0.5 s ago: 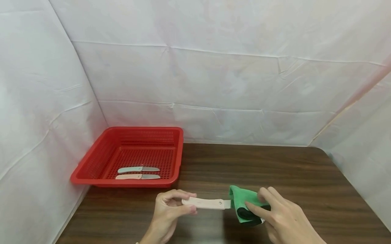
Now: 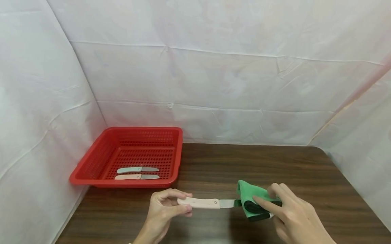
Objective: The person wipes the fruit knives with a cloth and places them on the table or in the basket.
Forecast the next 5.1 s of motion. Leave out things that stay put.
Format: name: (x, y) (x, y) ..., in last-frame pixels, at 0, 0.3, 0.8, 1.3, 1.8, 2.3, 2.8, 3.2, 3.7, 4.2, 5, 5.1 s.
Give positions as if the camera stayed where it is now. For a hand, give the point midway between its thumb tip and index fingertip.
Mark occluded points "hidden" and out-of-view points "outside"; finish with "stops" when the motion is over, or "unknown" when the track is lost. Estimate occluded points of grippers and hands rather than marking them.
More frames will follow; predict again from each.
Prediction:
green cloth with black trim: (255, 200) (250, 198) (238, 207) (248, 209) (257, 206) (257, 200) (244, 200) (242, 206) (252, 207) (253, 201) (241, 206) (243, 207)
left hand: (187, 205) (192, 206) (194, 209) (186, 207) (182, 200) (188, 198) (196, 206) (195, 207) (186, 208) (188, 210) stops
right hand: (267, 207) (262, 205) (253, 214) (264, 216) (271, 212) (272, 206) (256, 206) (254, 213) (266, 214) (267, 207) (254, 213) (256, 213)

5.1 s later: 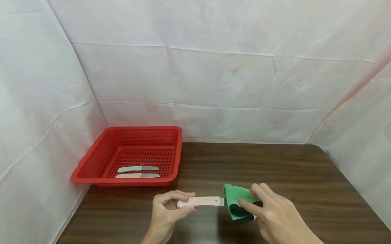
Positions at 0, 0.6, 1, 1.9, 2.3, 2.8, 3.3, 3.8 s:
green cloth with black trim: (240, 203) (248, 200) (242, 198) (244, 204) (246, 199) (234, 200) (241, 202) hidden
left hand: (190, 207) (186, 209) (192, 208) (181, 208) (184, 209) (190, 206) (183, 205) unknown
right hand: (252, 209) (261, 206) (254, 203) (258, 211) (259, 205) (248, 205) (255, 209) unknown

